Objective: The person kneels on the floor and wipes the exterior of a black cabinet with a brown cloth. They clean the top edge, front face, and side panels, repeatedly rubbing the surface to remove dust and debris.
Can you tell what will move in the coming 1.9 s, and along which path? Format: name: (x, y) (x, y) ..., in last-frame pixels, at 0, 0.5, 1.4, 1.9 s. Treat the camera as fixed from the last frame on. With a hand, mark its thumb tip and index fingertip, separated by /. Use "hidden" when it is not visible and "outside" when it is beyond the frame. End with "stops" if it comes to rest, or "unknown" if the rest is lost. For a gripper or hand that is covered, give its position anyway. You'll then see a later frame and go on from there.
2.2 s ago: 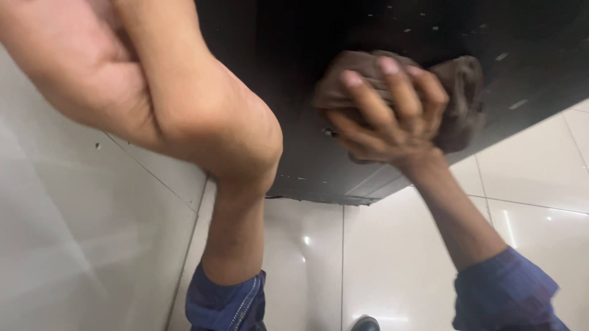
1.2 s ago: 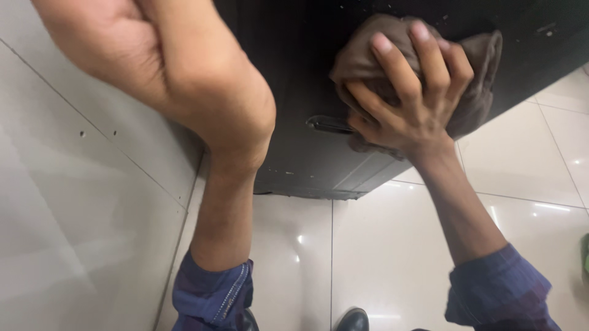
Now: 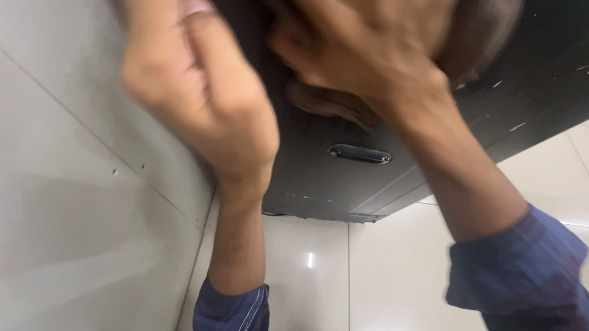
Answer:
brown cloth: (405, 46) (427, 44) outside (445, 69)
left hand: (193, 17)/(210, 9) (208, 8)/outside outside (494, 86)/(483, 15)
right hand: (315, 25)/outside (346, 36)/outside (503, 98)/outside (536, 59)/(554, 5)

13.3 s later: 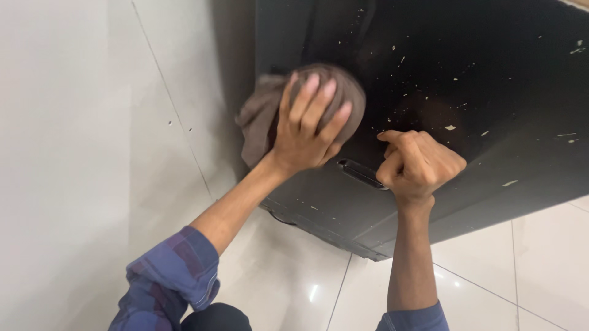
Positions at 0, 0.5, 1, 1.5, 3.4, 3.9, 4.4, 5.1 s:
brown cloth: (296, 110) (263, 20) (324, 30) (337, 111) (442, 62) (492, 89) (489, 192) (580, 116)
left hand: (346, 125)/(356, 99) outside (394, 18)/outside (380, 125)/(403, 104) outside outside (529, 230)/(579, 233) outside
right hand: (407, 140)/(382, 140) (429, 144)/(403, 137) (432, 141)/(406, 139) (467, 143)/(443, 130) outside/(585, 166) outside outside outside

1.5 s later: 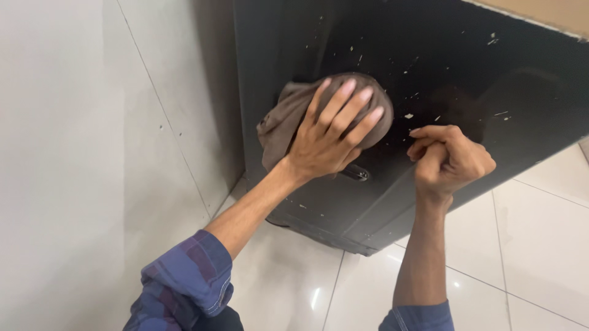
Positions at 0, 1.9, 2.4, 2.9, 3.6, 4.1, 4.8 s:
brown cloth: (320, 118) (413, 67) (461, 89) (469, 185) (541, 110) (387, 99) (255, 136)
left hand: (362, 129)/(380, 108) (555, 62)/outside outside (508, 218)/(552, 218) outside (435, 133)/(469, 119) (273, 127)/(255, 99)
right hand: (444, 140)/(420, 130) (567, 155)/(548, 155) outside outside outside outside/(569, 166) (541, 155)/(520, 142)

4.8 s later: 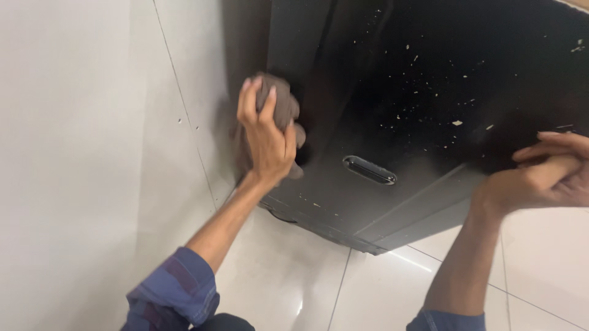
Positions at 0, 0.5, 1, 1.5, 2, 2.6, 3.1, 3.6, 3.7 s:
brown cloth: (270, 120) (264, 60) (303, 127) (435, 136) (457, 135) (542, 141) (545, 162) (522, 142) (506, 112)
left hand: (288, 112)/(273, 82) (302, 62)/(287, 32) (343, 135)/(365, 127) (504, 172)/(540, 176) (513, 141)/(558, 100) (568, 196)/outside (547, 175)/(560, 112) (408, 60)/(411, 58) (382, 36)/(376, 54)
right hand: (560, 154)/(540, 140) (517, 152)/(493, 142) (514, 132)/(484, 127) (578, 155)/(565, 131) (516, 194)/(518, 122) (547, 171)/outside unknown

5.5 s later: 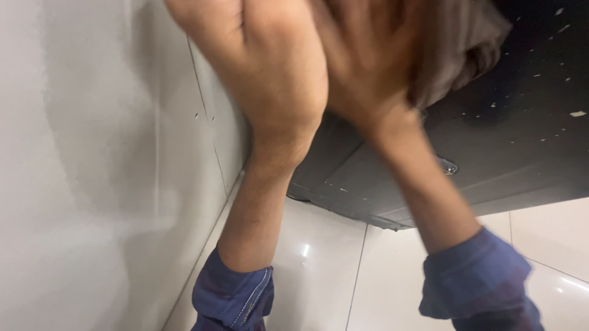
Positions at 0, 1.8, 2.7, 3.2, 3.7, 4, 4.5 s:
brown cloth: hidden (501, 16) (374, 111) (342, 135) (486, 23) (348, 144) (463, 72)
left hand: outside/(259, 28) outside/(297, 23) outside/(262, 18) outside/(296, 15) outside outside outside

